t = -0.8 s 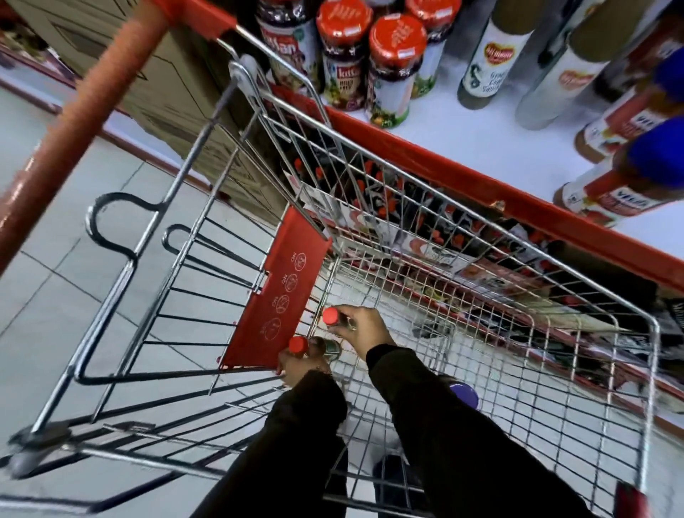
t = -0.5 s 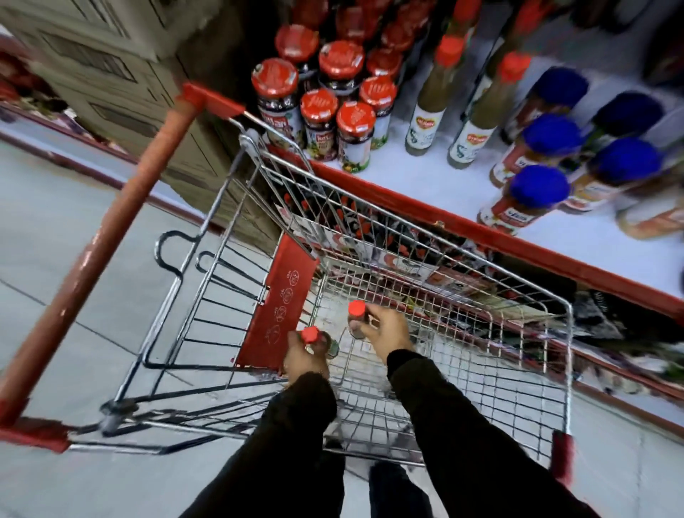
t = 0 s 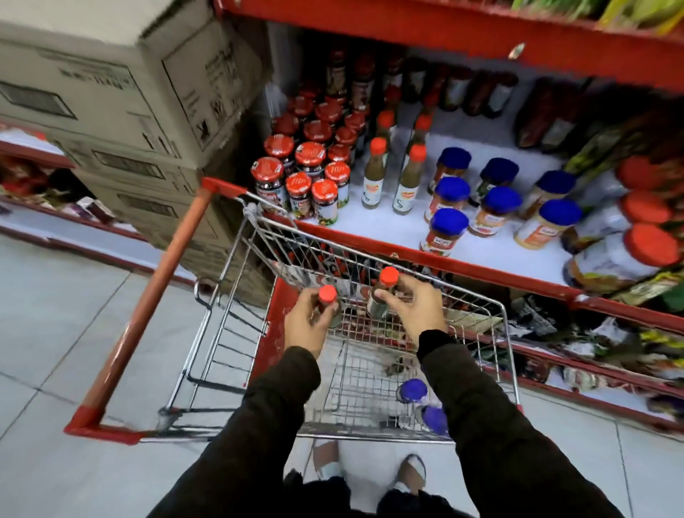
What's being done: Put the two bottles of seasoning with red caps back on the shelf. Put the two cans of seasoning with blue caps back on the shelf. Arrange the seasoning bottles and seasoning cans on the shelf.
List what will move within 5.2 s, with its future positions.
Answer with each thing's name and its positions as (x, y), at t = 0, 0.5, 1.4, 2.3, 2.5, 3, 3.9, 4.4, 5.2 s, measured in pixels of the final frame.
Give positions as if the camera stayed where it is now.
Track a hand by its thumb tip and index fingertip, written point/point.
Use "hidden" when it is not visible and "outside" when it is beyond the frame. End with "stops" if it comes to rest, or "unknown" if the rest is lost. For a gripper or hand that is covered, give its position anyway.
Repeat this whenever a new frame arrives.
red-capped green sauce bottle: (329, 304) (364, 203) stops
red-capped green sauce bottle: (383, 294) (407, 213) (396, 214) stops
blue-lidded dark sauce jar: (411, 392) (411, 392) (411, 392) (411, 392) (413, 390) (410, 374) (505, 270) (504, 241) (499, 234)
blue-lidded orange mayonnaise jar: (432, 419) (432, 419) (432, 419) (432, 419) (431, 413) (446, 393) (549, 289) (547, 252) (542, 253)
left hand: (335, 308)/(331, 296) (369, 200)/(364, 188) (370, 210)/(358, 195) (404, 402)/(398, 377) (408, 401)/(408, 386) (411, 389)/(398, 367) (506, 286)/(485, 263) (503, 257)/(483, 236) (417, 233)/(408, 214)
right hand: (376, 292)/(384, 281) (402, 210)/(409, 205) (402, 230)/(418, 215) (425, 419)/(437, 403) (421, 423)/(432, 402) (437, 405)/(449, 389) (545, 299)/(562, 283) (541, 263)/(556, 248) (483, 225)/(509, 203)

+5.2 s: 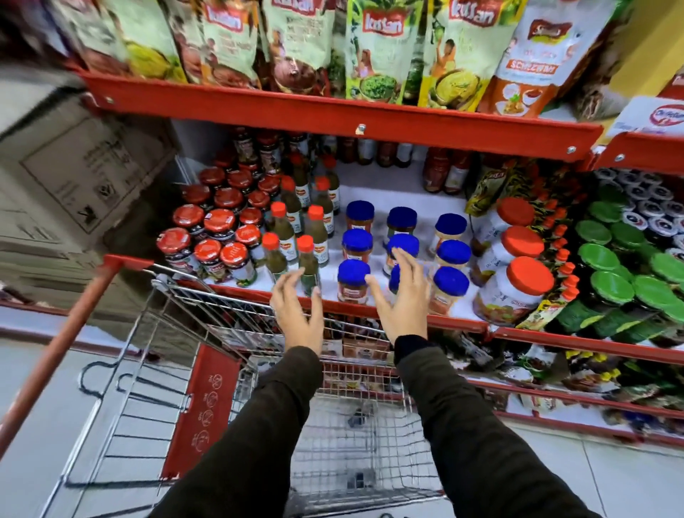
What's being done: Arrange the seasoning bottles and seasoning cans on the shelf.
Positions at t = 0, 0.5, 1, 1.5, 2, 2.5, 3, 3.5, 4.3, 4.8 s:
left hand: (315, 290)/(305, 272) (279, 259)/(275, 245) (283, 254)/(263, 251) (274, 259)/(269, 247) (274, 259)/(266, 243) (277, 258)/(265, 252) (293, 277)/(283, 273) (385, 280)/(392, 283) (380, 302)/(393, 302) (436, 277)/(448, 284)
right hand: (371, 277)/(395, 253) (293, 254)/(309, 248) (304, 262)/(307, 240) (299, 261)/(306, 251) (297, 263)/(306, 252) (297, 266)/(308, 251) (382, 266)/(390, 260) (432, 267)/(411, 266) (469, 299)/(440, 303) (480, 298)/(462, 292)

